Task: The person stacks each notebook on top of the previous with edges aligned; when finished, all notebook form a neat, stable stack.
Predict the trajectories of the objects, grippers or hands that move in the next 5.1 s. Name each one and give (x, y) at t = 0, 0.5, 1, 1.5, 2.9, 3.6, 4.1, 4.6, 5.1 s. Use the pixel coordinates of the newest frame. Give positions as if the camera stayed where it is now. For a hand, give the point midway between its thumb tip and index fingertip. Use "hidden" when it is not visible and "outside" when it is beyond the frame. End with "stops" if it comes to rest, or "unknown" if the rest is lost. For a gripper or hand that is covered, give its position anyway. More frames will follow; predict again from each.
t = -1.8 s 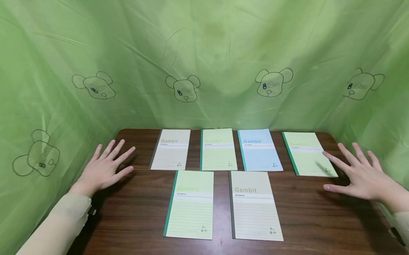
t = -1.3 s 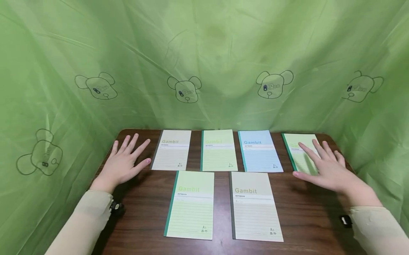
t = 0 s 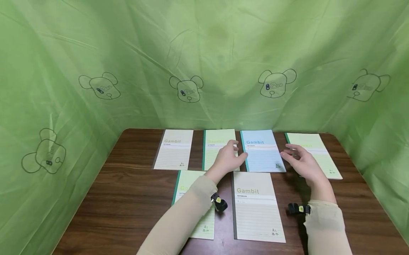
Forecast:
light blue notebook: (263, 150) (263, 150) (262, 150) (263, 149) (243, 144) (223, 142) (221, 147) stops
left hand: (241, 147) (248, 153) (250, 155) (251, 152) (226, 153) (207, 150) (204, 153) stops
right hand: (283, 149) (280, 154) (280, 154) (281, 153) (259, 152) (237, 156) (234, 157) stops

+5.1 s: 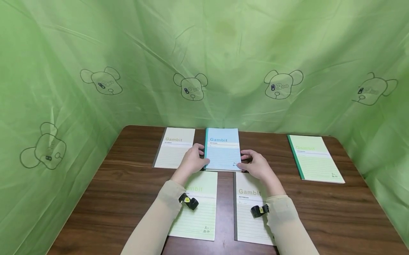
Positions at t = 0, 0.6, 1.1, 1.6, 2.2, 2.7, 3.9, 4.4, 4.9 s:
left hand: (205, 154) (205, 156) (205, 156) (205, 157) (206, 156) (206, 153) (174, 184) (181, 189) (182, 187)
right hand: (239, 160) (239, 161) (238, 161) (238, 161) (237, 159) (233, 160) (219, 191) (215, 194) (219, 194)

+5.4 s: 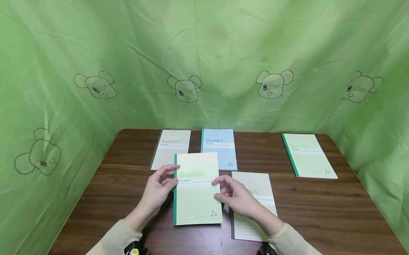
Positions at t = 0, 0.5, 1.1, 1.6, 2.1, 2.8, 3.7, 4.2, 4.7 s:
light green notebook: (197, 188) (202, 181) (211, 151) (223, 138) (222, 134) (224, 140) (221, 146) stops
left hand: (177, 175) (181, 173) (189, 149) (204, 140) (203, 135) (205, 141) (205, 147) (203, 149) (200, 149)
right hand: (212, 192) (217, 184) (225, 153) (237, 137) (236, 137) (240, 142) (237, 150) stops

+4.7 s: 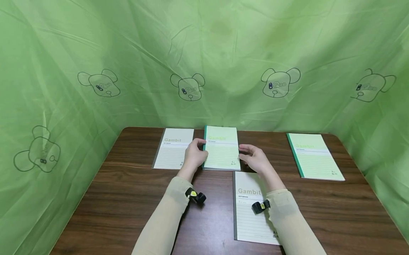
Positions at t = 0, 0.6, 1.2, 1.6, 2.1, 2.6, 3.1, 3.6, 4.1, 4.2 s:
left hand: (203, 148) (203, 148) (203, 146) (206, 148) (205, 148) (205, 148) (208, 146) (214, 150) (212, 171) (212, 174)
right hand: (239, 150) (238, 149) (238, 150) (238, 151) (238, 152) (237, 152) (238, 152) (247, 155) (272, 176) (276, 181)

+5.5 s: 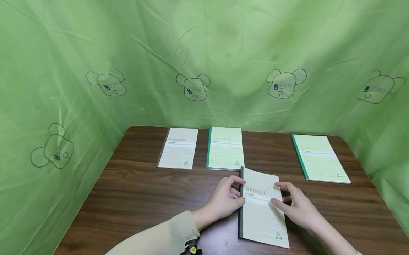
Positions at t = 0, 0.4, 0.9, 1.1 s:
beige notebook with gray spine: (263, 206) (257, 196) (250, 180) (253, 171)
left hand: (244, 194) (244, 183) (232, 172) (234, 173)
right hand: (273, 193) (273, 189) (270, 181) (275, 175)

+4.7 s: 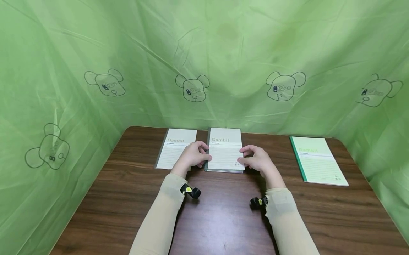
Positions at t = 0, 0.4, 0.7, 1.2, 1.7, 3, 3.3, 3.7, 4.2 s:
left hand: (209, 155) (208, 154) (207, 154) (206, 153) (205, 152) (232, 147) (255, 146) (278, 155) (294, 166)
right hand: (239, 157) (241, 156) (240, 156) (240, 156) (240, 156) (264, 155) (293, 158) (327, 159) (336, 165)

